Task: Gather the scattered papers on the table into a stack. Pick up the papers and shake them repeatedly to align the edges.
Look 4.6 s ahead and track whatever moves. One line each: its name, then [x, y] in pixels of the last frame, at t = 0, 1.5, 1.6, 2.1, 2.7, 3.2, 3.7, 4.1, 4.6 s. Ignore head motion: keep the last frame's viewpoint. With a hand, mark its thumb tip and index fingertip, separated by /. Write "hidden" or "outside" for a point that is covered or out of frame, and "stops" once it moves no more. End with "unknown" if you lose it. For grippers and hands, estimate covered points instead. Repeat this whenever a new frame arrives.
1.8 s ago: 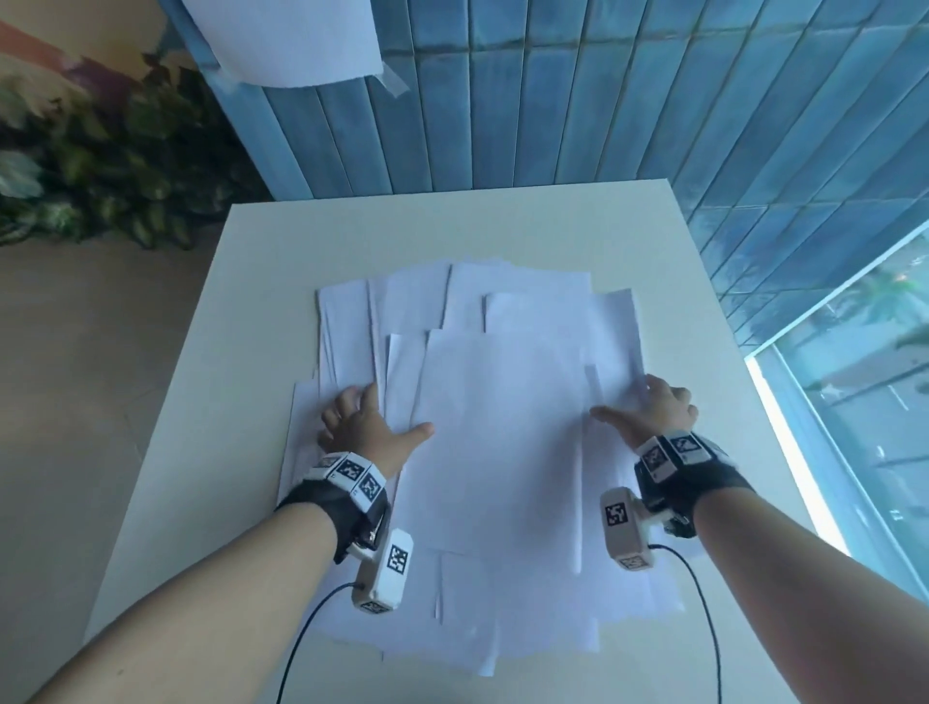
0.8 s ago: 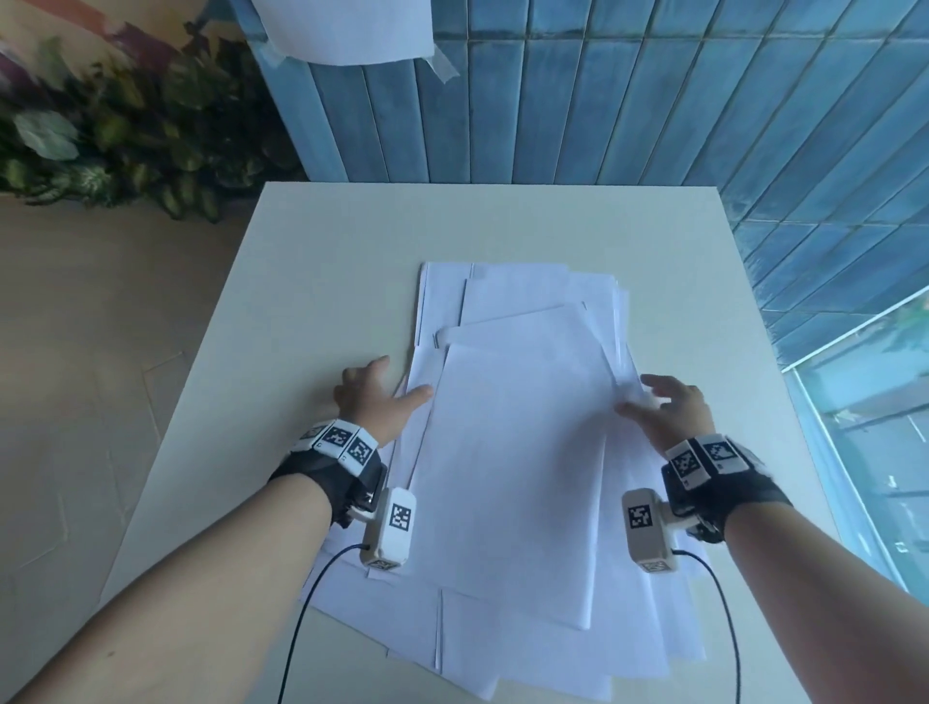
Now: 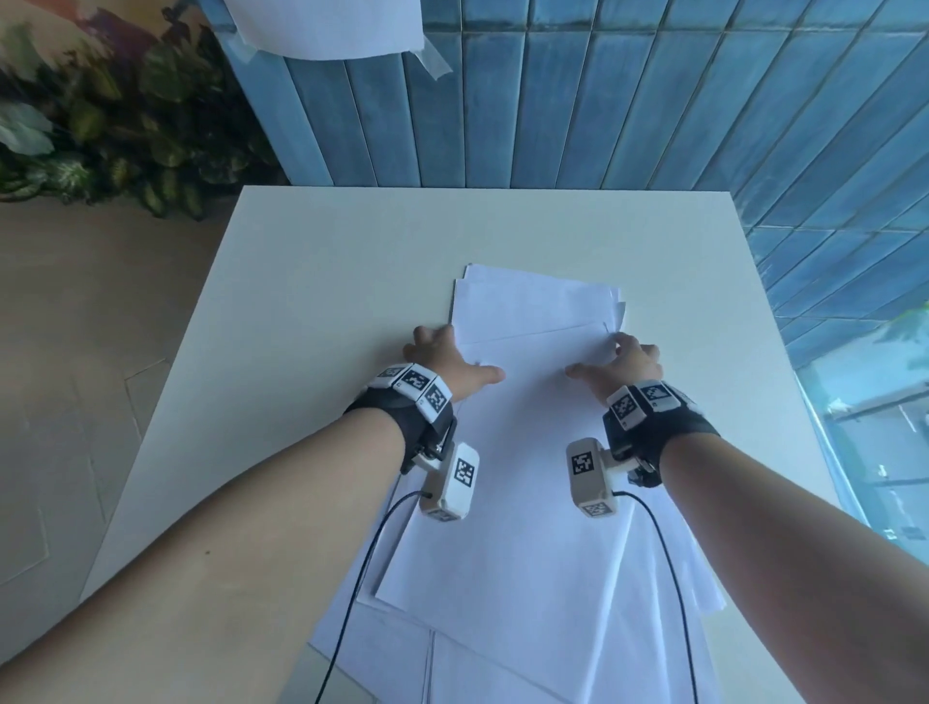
stack of white papers: [523, 472] [544, 527] [546, 527] [545, 528] [544, 496] [537, 471] [531, 486] [527, 428] [537, 140]
left hand: [499, 372]/[455, 340] [479, 615]/[416, 545] [493, 659]/[426, 566] [478, 685]/[418, 639] [510, 494]/[429, 472] [486, 469]/[424, 435] [477, 464]/[447, 444] [466, 448]/[454, 414] [429, 362]/[395, 361]
right hand: [572, 367]/[611, 340] [621, 623]/[671, 572] [615, 650]/[660, 589] [624, 686]/[664, 643] [600, 494]/[653, 463] [595, 464]/[639, 443] [590, 474]/[597, 452] [602, 446]/[605, 423] [661, 350]/[677, 331]

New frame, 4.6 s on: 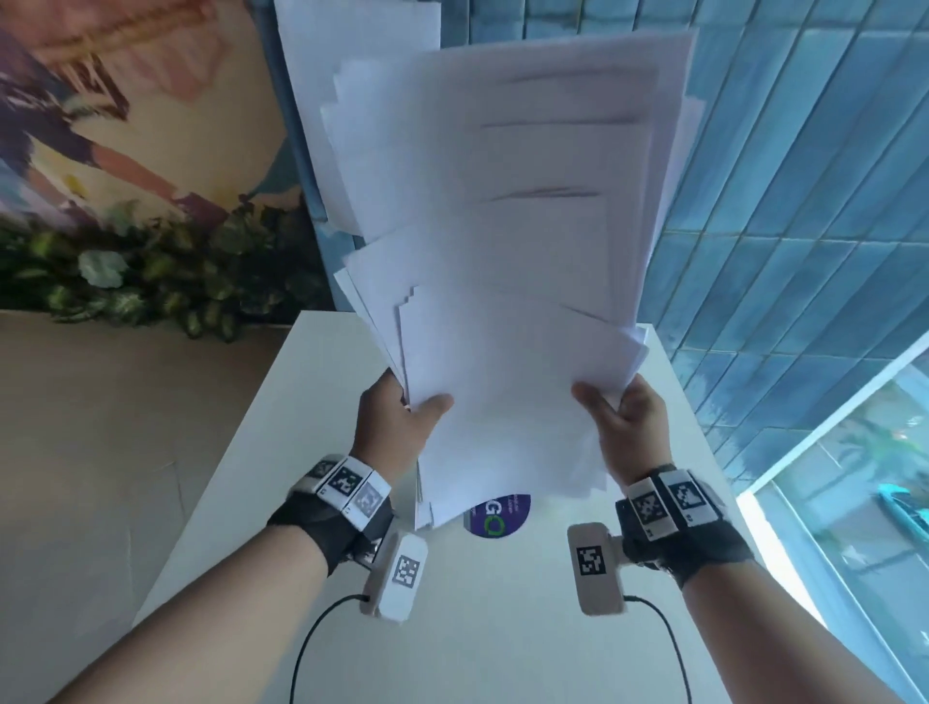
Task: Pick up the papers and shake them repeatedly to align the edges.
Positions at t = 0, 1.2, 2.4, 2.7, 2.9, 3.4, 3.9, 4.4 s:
stack of white papers: [508, 283] [505, 436] [511, 438] [505, 446] [506, 450] [517, 420] [490, 476] [508, 480]
left hand: [449, 397]/[428, 398] [444, 431]/[411, 382] [430, 357]/[444, 371] [425, 351]/[435, 375] [433, 353]/[437, 383] [455, 436]/[452, 426] [461, 446]/[458, 438] [411, 452]/[408, 447]
right hand: [579, 387]/[585, 375] [553, 439]/[578, 406] [607, 361]/[584, 391] [555, 415]/[577, 394] [560, 429]/[575, 425] [584, 400]/[595, 385] [541, 429]/[563, 381] [580, 450]/[595, 438]

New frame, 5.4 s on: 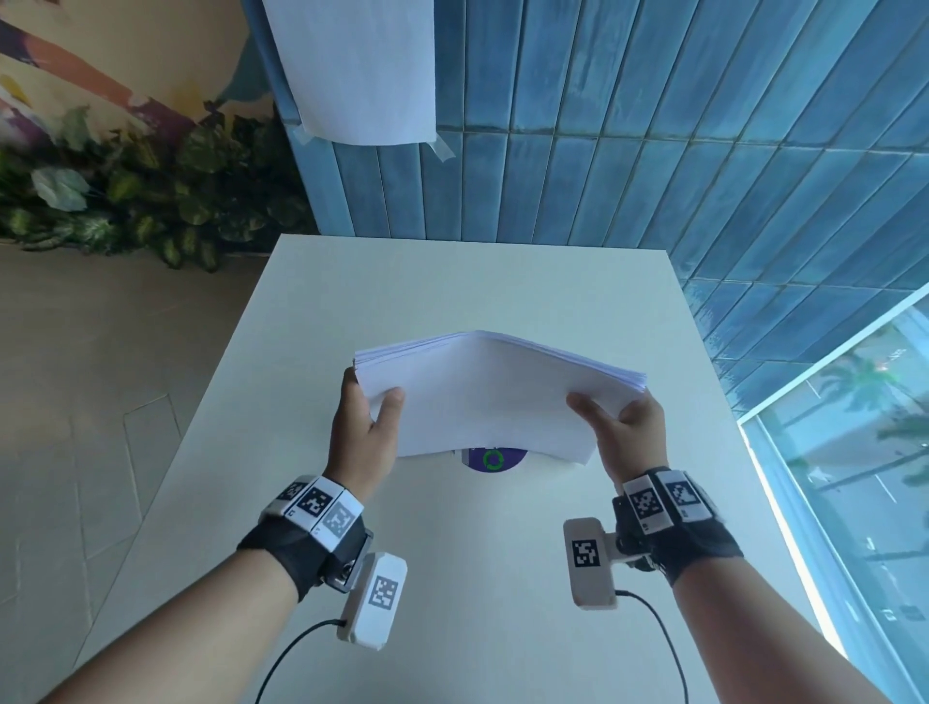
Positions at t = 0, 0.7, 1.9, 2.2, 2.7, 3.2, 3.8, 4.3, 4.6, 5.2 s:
stack of white papers: [495, 396] [493, 406] [490, 408] [491, 405] [499, 385] [468, 393] [494, 388] [502, 373] [499, 369] [499, 365]
left hand: [401, 390]/[387, 366] [412, 400]/[385, 374] [408, 420]/[383, 389] [405, 420]/[384, 394] [394, 391]/[390, 373] [422, 334]/[429, 315] [426, 302]/[415, 295] [441, 318]/[418, 297] [429, 352]/[413, 323] [435, 380]/[418, 349]
right hand: [572, 399]/[587, 392] [560, 416]/[578, 396] [555, 426]/[574, 406] [555, 433]/[573, 417] [554, 427]/[573, 416] [505, 326]/[520, 289] [558, 334]/[562, 320] [569, 349]/[585, 338] [556, 370]/[570, 353] [540, 378]/[558, 361]

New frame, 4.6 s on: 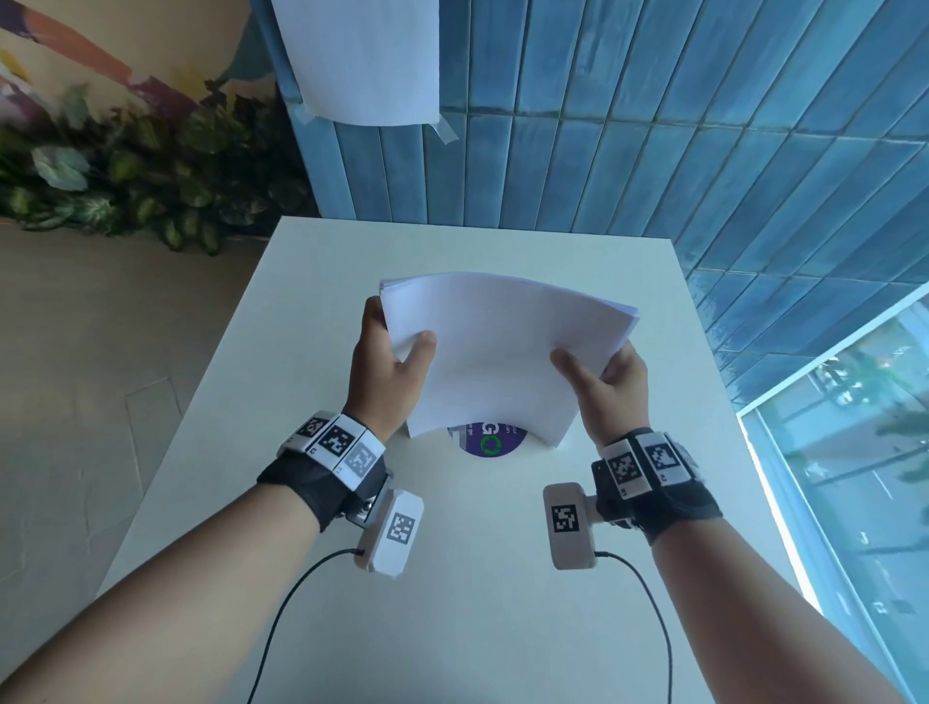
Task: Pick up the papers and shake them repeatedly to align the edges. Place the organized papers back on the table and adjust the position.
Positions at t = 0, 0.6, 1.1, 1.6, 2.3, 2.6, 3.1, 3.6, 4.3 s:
stack of white papers: [498, 353] [498, 350] [494, 357] [496, 362] [482, 444] stops
left hand: [427, 334]/[411, 304] [433, 363]/[417, 332] [440, 385]/[426, 358] [435, 405]/[425, 383] [433, 472]/[418, 464] [437, 482]/[411, 474] [431, 467]/[393, 453] [418, 376]/[411, 373] [421, 373]/[407, 375]
right hand: [555, 355]/[569, 338] [538, 363]/[557, 347] [531, 393]/[549, 379] [531, 397]/[545, 387] [521, 459]/[552, 428] [521, 468]/[547, 440] [520, 447]/[564, 423] [540, 375]/[548, 371] [541, 380]/[550, 371]

